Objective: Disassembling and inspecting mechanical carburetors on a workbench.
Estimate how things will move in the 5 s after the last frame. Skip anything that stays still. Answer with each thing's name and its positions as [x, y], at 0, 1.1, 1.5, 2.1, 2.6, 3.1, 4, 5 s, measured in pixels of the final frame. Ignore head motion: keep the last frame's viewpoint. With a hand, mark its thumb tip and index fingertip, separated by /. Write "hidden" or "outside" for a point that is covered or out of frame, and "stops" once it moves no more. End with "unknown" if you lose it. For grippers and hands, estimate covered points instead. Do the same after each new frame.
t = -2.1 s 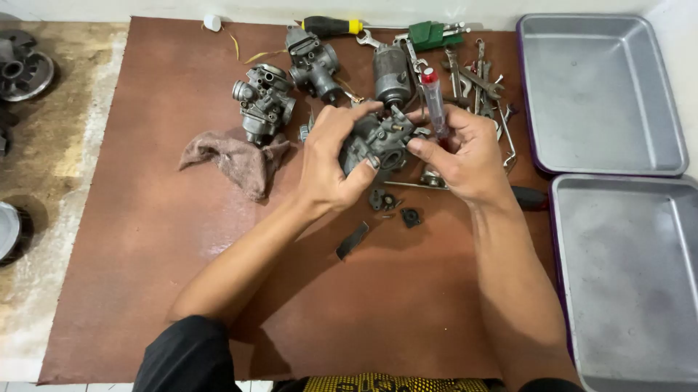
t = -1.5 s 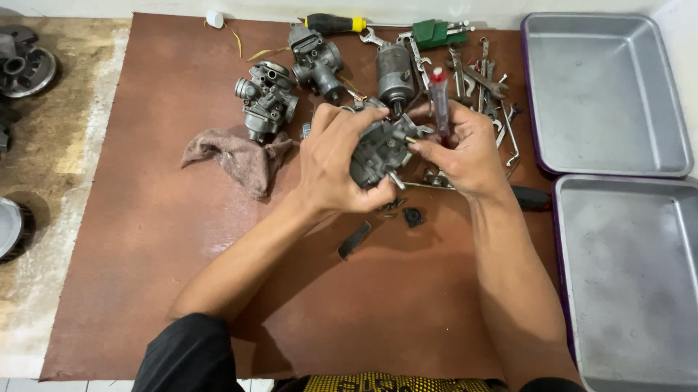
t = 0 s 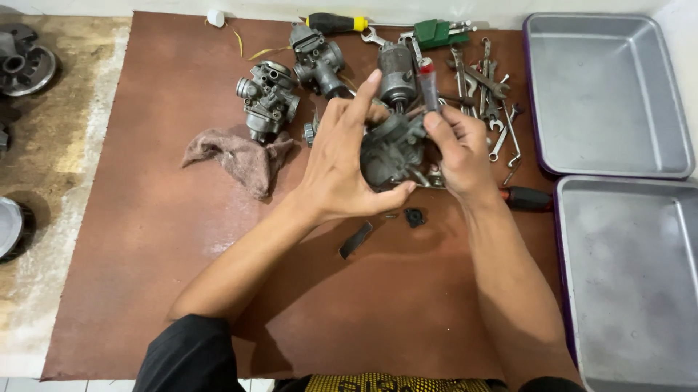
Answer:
grey metal carburetor: [393, 150] [417, 167] [420, 169] [418, 158] [410, 156] [404, 172] [398, 164] [384, 128]
small clear tester screwdriver with red cap: [430, 93] [461, 98] [471, 116] [456, 118] [455, 117] [450, 128] [452, 129] [448, 118]
left hand: [409, 181]/[371, 78] [409, 216]/[411, 113] [417, 222]/[411, 102] [417, 202]/[405, 103] [389, 182]/[388, 97] [403, 169]/[399, 158] [401, 152]/[391, 132] [407, 162]/[395, 141]
right hand: [429, 121]/[414, 120] [453, 138]/[426, 123] [455, 146]/[431, 125] [450, 141]/[429, 122] [440, 157]/[431, 111] [431, 192]/[406, 133] [416, 187]/[402, 121] [416, 134]/[420, 137]

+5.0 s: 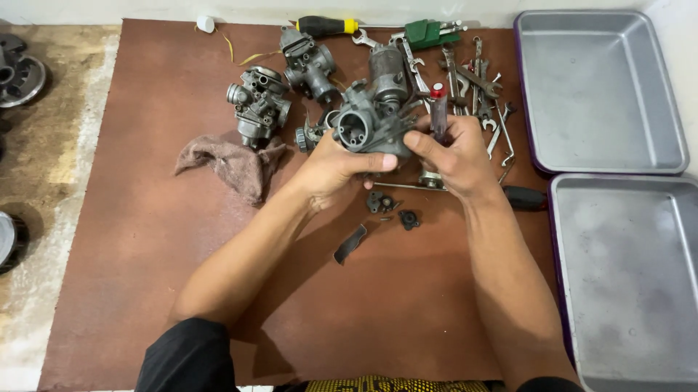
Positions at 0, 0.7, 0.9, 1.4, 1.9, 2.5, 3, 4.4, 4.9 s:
grey metal carburetor: [374, 128] [369, 153] [366, 154] [368, 148] [377, 140] [382, 132] [383, 133] [396, 120] [388, 117]
small clear tester screwdriver with red cap: [438, 117] [441, 137] [437, 137] [447, 139] [430, 133] [430, 100] [427, 100] [446, 95] [424, 97]
left hand: [398, 163]/[386, 141] [379, 210]/[388, 144] [370, 210]/[387, 149] [335, 163]/[392, 160] [352, 123]/[399, 147] [397, 137]/[392, 144] [399, 140]/[392, 145] [348, 94]/[414, 99] [365, 86]/[405, 96]
right hand: [407, 133]/[411, 136] [392, 179]/[412, 159] [394, 185]/[408, 156] [400, 158]/[392, 116] [413, 155]/[396, 114] [418, 125]/[406, 92] [418, 126]/[405, 94] [436, 112]/[419, 101] [421, 116]/[416, 96]

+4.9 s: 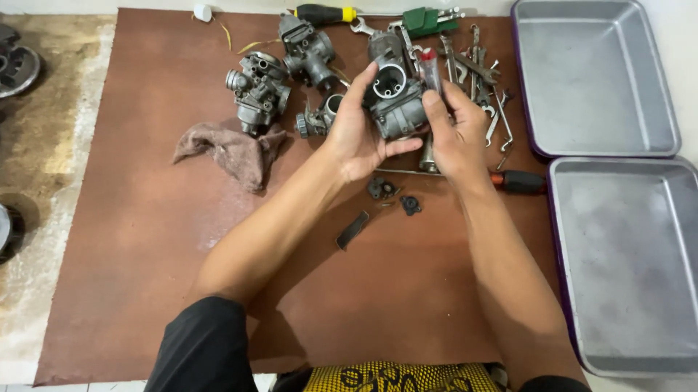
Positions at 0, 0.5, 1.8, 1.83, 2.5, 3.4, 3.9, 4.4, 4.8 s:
grey metal carburetor: [395, 100] [383, 75] [380, 76] [379, 75] [380, 77] [382, 74] [380, 73] [366, 63] [368, 62]
small clear tester screwdriver with red cap: [432, 78] [407, 196] [407, 175] stops
long screwdriver with red and black handle: [493, 180] [493, 180] [450, 174] [450, 172] [464, 156] [474, 189] [448, 198] [440, 197] [441, 196]
left hand: [372, 67]/[411, 79] [352, 48]/[401, 61] [348, 54]/[396, 68] [348, 54]/[396, 68] [351, 53]/[399, 66] [353, 51]/[397, 63] [352, 48]/[392, 58] [335, 37]/[378, 48] [339, 35]/[382, 50]
right hand: [428, 98]/[423, 79] [421, 209]/[409, 197] [462, 181]/[459, 175] [462, 182]/[459, 174] [470, 168]/[464, 147] [471, 190]/[456, 162] [450, 210]/[438, 171] [447, 206]/[429, 175] [448, 207]/[430, 177]

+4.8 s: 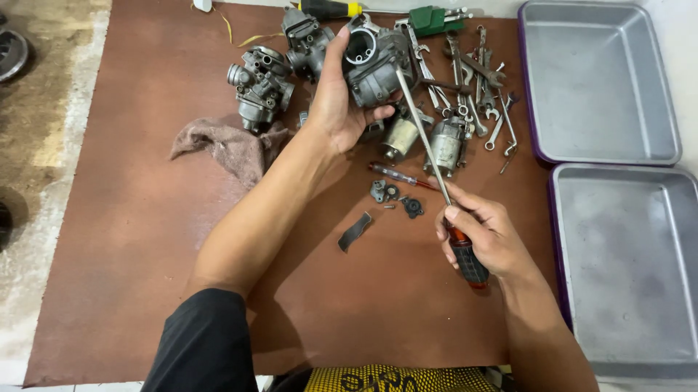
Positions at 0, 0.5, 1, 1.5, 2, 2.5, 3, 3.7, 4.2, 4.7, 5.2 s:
grey metal carburetor: [372, 62] [373, 60] [373, 59] [375, 55] [375, 57] [377, 52] [386, 58] [382, 58] [377, 55] [378, 48] [390, 41]
long screwdriver with red and black handle: [449, 205] [448, 210] [434, 209] [428, 209] [430, 204] [432, 204] [435, 201] [437, 194] [447, 218] [448, 215] [449, 209]
left hand: [344, 33]/[386, 50] [343, 30]/[385, 45] [351, 25]/[383, 52] [346, 24]/[380, 50] [341, 30]/[376, 58] [345, 23]/[376, 44] [364, 29]/[388, 59] [360, 27]/[389, 57] [348, 19]/[382, 51] [353, 9]/[383, 43] [378, 12]/[398, 33]
right hand: [449, 211]/[430, 180] [454, 213]/[426, 190] [435, 216]/[412, 191] [427, 217]/[408, 193] [429, 213]/[412, 189] [430, 216]/[420, 183] [434, 210]/[415, 187] [432, 202]/[437, 174] [460, 240]/[440, 200] [474, 238]/[447, 206] [473, 247]/[446, 210]

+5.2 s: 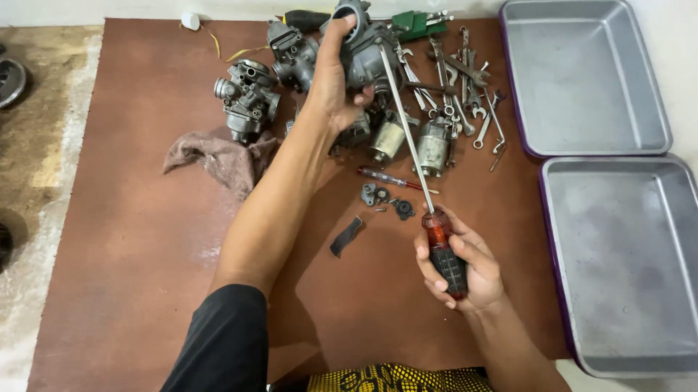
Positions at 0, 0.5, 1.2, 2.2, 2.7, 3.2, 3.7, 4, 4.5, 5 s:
grey metal carburetor: [362, 47] [356, 48] [362, 43] [355, 55] [357, 61] [365, 62] [369, 64] [367, 62] [371, 56] [353, 53]
long screwdriver with red and black handle: [430, 205] [415, 204] [417, 207] [416, 222] [411, 230] [411, 227] [418, 230] [416, 230] [434, 217] [427, 209]
left hand: [347, 20]/[371, 39] [338, 27]/[360, 32] [338, 17]/[380, 28] [333, 24]/[355, 6] [338, 23]/[364, 5] [352, 29]/[370, 12] [357, 31]/[371, 13] [353, 31]/[369, 13] [366, 24]/[368, 5] [342, 15]/[346, 3]
right hand: [455, 240]/[428, 206] [428, 233]/[418, 193] [429, 239]/[420, 195] [430, 255]/[420, 213] [425, 262]/[414, 219] [422, 258]/[414, 218] [428, 261]/[418, 219] [424, 264]/[416, 221] [433, 251]/[439, 214] [444, 257]/[435, 202]

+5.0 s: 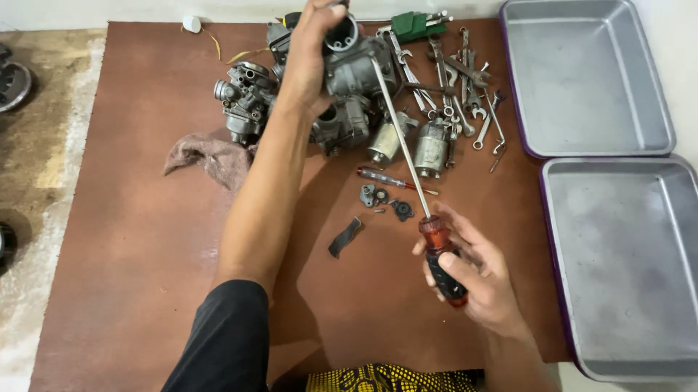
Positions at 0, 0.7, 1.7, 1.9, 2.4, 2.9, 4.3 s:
grey metal carburetor: [353, 52] [347, 15] [367, 63] [378, 101] [372, 127] [373, 116] [337, 81]
long screwdriver with red and black handle: [426, 211] [413, 154] [436, 231] [444, 269] [439, 288] [447, 274] [422, 162]
left hand: [342, 14]/[346, 1] outside [369, 24]/[365, 11] [381, 71]/[382, 55] [371, 100]/[373, 86] [374, 88]/[371, 67] [331, 52]/[315, 34]
right hand: [443, 260]/[435, 205] [424, 189]/[419, 146] [444, 274]/[438, 231] [451, 311]/[444, 269] [447, 333]/[441, 289] [454, 314]/[452, 290] [425, 171]/[421, 158]

